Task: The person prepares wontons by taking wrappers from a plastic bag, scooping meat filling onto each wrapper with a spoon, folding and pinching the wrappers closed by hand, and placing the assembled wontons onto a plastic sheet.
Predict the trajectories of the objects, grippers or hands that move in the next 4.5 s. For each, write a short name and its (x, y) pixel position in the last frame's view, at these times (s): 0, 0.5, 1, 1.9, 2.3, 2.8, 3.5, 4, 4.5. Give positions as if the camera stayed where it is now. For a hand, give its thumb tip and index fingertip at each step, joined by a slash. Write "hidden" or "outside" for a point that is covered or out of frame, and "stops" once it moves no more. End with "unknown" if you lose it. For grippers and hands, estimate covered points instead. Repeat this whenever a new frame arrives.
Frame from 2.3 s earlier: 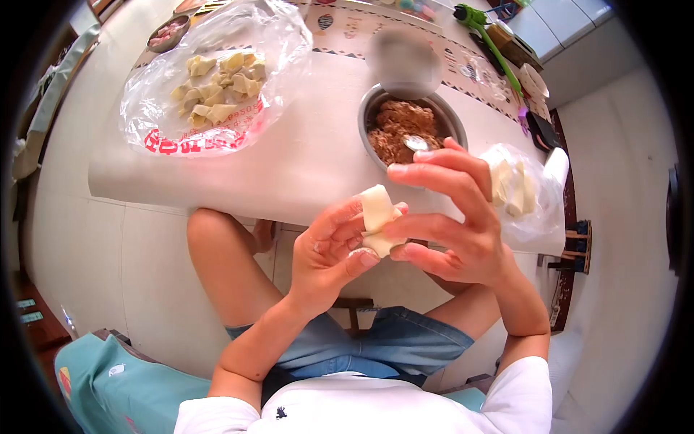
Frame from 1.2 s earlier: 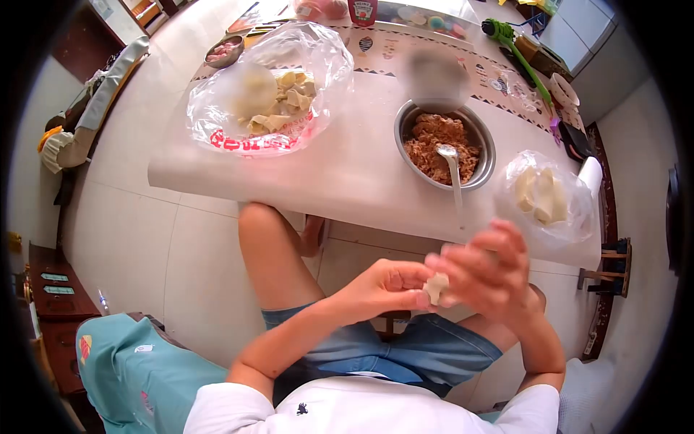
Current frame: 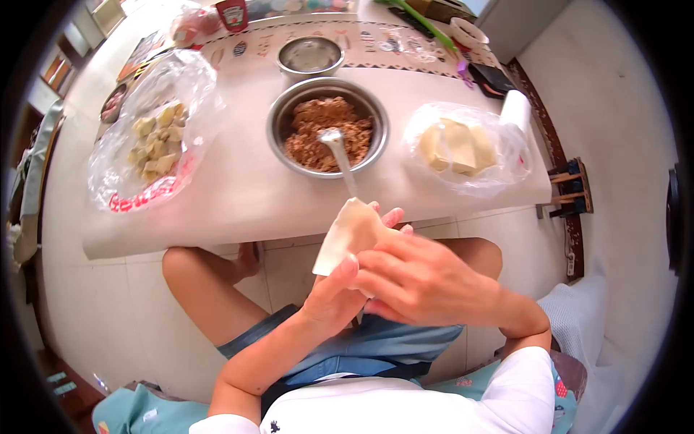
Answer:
metal spoon: (342, 158) (347, 133) (341, 149) (329, 239) (467, 138) (363, 148) (329, 171) (329, 217) (336, 146)
wonton wrapper: (349, 235) (302, 259) (281, 196) (269, 257) (290, 396) (274, 284) (273, 235) (259, 230) (273, 242)
left hand: (352, 254)/(381, 209) (291, 253)/(311, 227) (259, 191)/(275, 169) (221, 234)/(293, 204) (211, 351)/(322, 302) (237, 269)/(295, 235) (240, 228)/(271, 205) (220, 225)/(257, 194) (231, 233)/(274, 204)
right hand: (376, 290)/(377, 278) (350, 156)/(337, 142) (359, 142)/(347, 147) (392, 284)/(366, 259) (548, 207)/(509, 158) (394, 164)/(382, 155) (368, 195)/(355, 185) (398, 290)/(377, 264) (323, 243)/(306, 214)

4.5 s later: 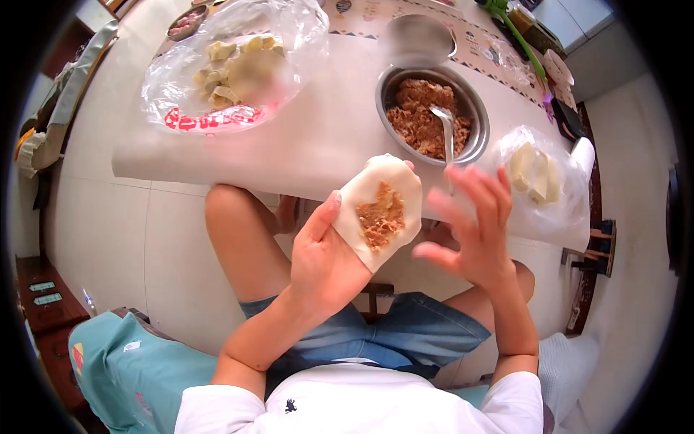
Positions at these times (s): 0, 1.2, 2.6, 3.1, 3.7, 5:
wonton wrapper: (380, 212) (391, 222) (355, 177) (394, 218) (420, 252) (263, 96)
left hand: (340, 189)/(385, 172) (397, 233)/(408, 207) (343, 184)/(340, 142) (389, 269)/(397, 200) (408, 294)/(440, 258) (275, 96)/(306, 82)
right hand: (425, 228)/(428, 195) (420, 247)/(442, 217) (413, 37)/(424, 38) (402, 258)/(407, 246) (428, 282)/(451, 260) (547, 188)/(553, 175)

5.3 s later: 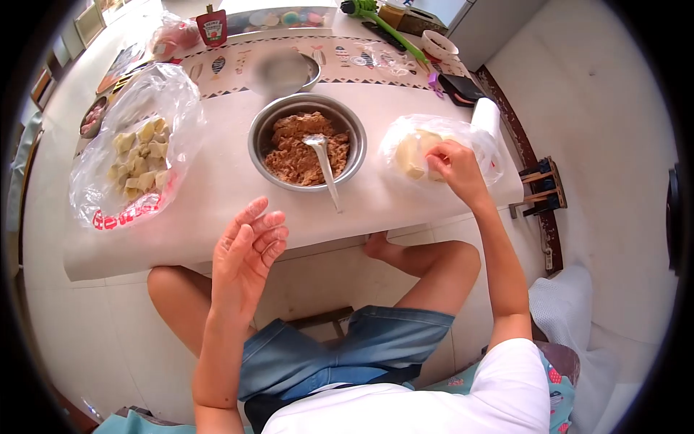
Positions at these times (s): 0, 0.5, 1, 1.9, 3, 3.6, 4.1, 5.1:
metal spoon: (324, 166) (324, 166) (324, 166) (321, 157) (301, 252) (287, 219) (304, 272) (294, 158)
wonton wrapper: hidden (427, 145) (429, 149) (288, 252) (246, 231) (264, 237) (235, 236) (251, 237)
left hand: (244, 224)/(262, 200) (264, 238)/(285, 215) (279, 247)/(299, 227) (263, 244)/(289, 222) (210, 224)/(251, 193) (221, 231)/(272, 207) (195, 231)/(240, 194) (208, 232)/(249, 201)
right hand: (427, 162)/(433, 157) (421, 163)/(427, 155) (432, 149)/(432, 155) (331, 193)/(316, 176) (343, 303)/(336, 284) (364, 237)/(342, 223) (349, 301)/(341, 294) (332, 189)/(329, 162)

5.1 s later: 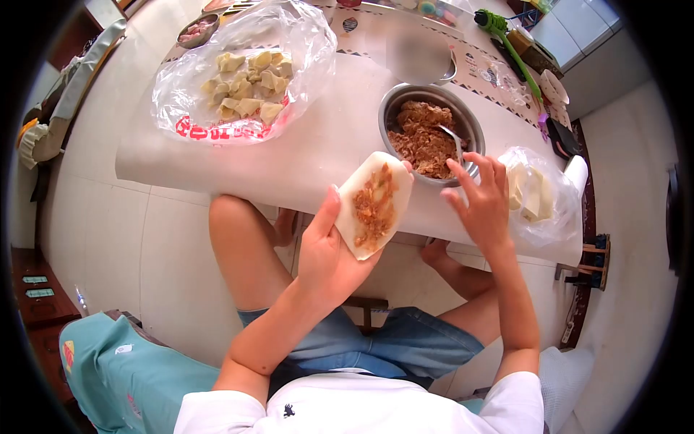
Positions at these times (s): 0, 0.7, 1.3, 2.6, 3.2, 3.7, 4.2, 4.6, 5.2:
wonton wrapper: (374, 205) (405, 215) (400, 218) (402, 230) (398, 224) (429, 249) (372, 193) (371, 199) (433, 287)
left hand: (333, 183)/(381, 169) (390, 222)/(413, 195) (406, 231)/(412, 207) (412, 241)/(414, 213) (409, 230)/(405, 214) (419, 263)/(426, 236) (352, 202)/(369, 181) (351, 213)/(366, 182) (414, 297)/(428, 262)
right hand: (450, 189)/(457, 163) (429, 226)/(442, 221) (430, 224)/(442, 222) (423, 265)/(419, 267) (416, 261)/(411, 262) (439, 243)/(439, 230) (436, 58)/(442, 59) (413, 169)/(407, 130) (436, 274)/(462, 251)

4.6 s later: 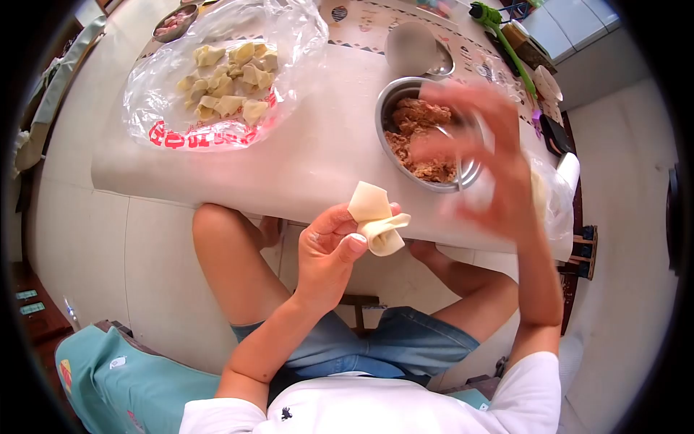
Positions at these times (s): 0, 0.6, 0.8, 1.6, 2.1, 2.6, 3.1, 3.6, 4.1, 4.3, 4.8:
wonton wrapper: (377, 219) (446, 314) (439, 312) hidden hidden hidden hidden hidden hidden hidden hidden
wonton wrapper: hidden hidden hidden hidden hidden (542, 203) (541, 201) (541, 200) (566, 192) (561, 217) (434, 282)
left hand: (357, 238)/(369, 197) (423, 320)/(443, 291) (429, 321)/(430, 254) (376, 193)/(400, 166) (424, 254)/(434, 232) (427, 262)/(438, 241) (429, 268)/(443, 250) (430, 273)/(446, 254) (447, 280)/(460, 263) (498, 285)/(488, 234) (409, 252)/(418, 260)
right hand: (432, 194)/(423, 146) (449, 302)/(479, 280) (451, 306)/(459, 298) (544, 231)/(546, 220) (540, 211)/(544, 205) (545, 213)/(542, 211) (539, 211)/(540, 207) (542, 207)/(541, 207) (585, 195)/(581, 189) (590, 211)/(583, 210) (459, 262)/(449, 257)

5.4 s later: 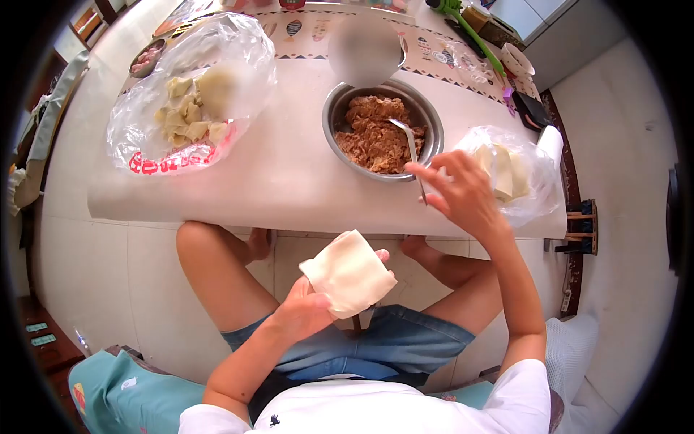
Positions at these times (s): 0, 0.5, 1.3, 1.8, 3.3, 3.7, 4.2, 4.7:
metal spoon: (412, 146) (375, 129) (416, 138) (400, 153) (409, 209) (423, 174) (407, 190) (402, 161)
wonton wrapper: (348, 273) (328, 213) (329, 206) (345, 204) (346, 230) (325, 229) (330, 200) (338, 197)
left hand: (329, 288)/(360, 241) (301, 198)/(332, 182) (299, 199)/(326, 178) (312, 193)/(341, 177) (304, 208)/(354, 192) (284, 207)/(329, 197) (291, 194)/(330, 174) (301, 192)/(336, 168)
right hand: (431, 189)/(419, 165) (387, 135)/(387, 133) (437, 181)/(435, 162) (423, 177)/(413, 165) (454, 282)/(446, 264) (439, 239)/(438, 227) (454, 251)/(450, 230) (410, 200)/(416, 169)

